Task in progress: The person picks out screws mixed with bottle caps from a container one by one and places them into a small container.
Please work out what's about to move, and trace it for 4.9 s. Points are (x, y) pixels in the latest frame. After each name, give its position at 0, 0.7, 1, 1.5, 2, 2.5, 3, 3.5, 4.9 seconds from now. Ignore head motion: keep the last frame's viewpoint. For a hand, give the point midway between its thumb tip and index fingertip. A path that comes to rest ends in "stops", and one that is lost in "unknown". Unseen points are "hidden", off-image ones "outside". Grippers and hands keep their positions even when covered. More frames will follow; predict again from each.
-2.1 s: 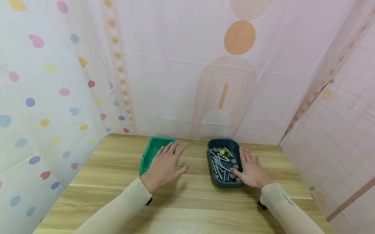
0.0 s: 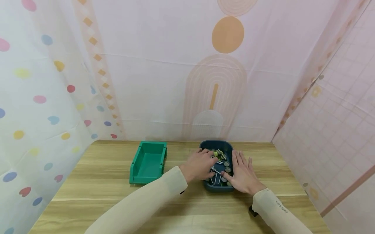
silver screw: hidden hidden hidden hidden hidden hidden (208, 154) (191, 152) (153, 152)
left hand: (208, 166) (213, 170) (213, 170) (214, 168) (212, 168) (210, 163) (198, 155) (183, 152) (146, 151)

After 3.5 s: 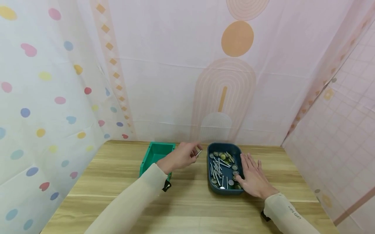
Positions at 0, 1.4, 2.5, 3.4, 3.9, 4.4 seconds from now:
silver screw: (199, 153) (161, 152) (166, 156) hidden hidden hidden
left hand: (191, 154) (155, 151) (159, 156) (160, 157) (159, 155) (159, 149)

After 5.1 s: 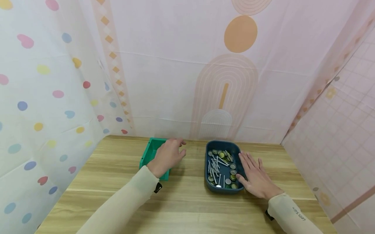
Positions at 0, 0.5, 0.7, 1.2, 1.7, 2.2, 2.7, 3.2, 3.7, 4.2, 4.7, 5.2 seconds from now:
left hand: (178, 147) (191, 153) (194, 155) (204, 161) (209, 165) (210, 174) (209, 177) (207, 178) (209, 177) (214, 174) (211, 169) (201, 161)

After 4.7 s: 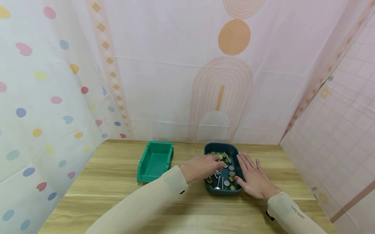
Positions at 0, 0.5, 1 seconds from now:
left hand: (209, 170) (199, 163) (187, 158)

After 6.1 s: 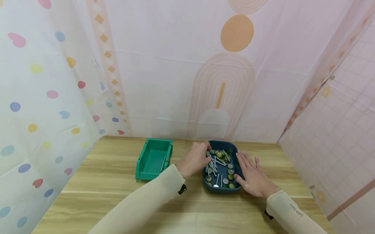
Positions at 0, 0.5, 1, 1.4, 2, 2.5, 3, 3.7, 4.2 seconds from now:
silver screw: hidden hidden hidden hidden hidden hidden hidden (197, 151) (174, 147)
left hand: (202, 152) (209, 156) (214, 155) (213, 156) (211, 158) (209, 155) (210, 156) (190, 153) (167, 148)

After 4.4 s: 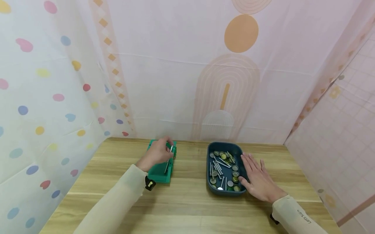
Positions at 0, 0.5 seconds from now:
left hand: (164, 149) (158, 154)

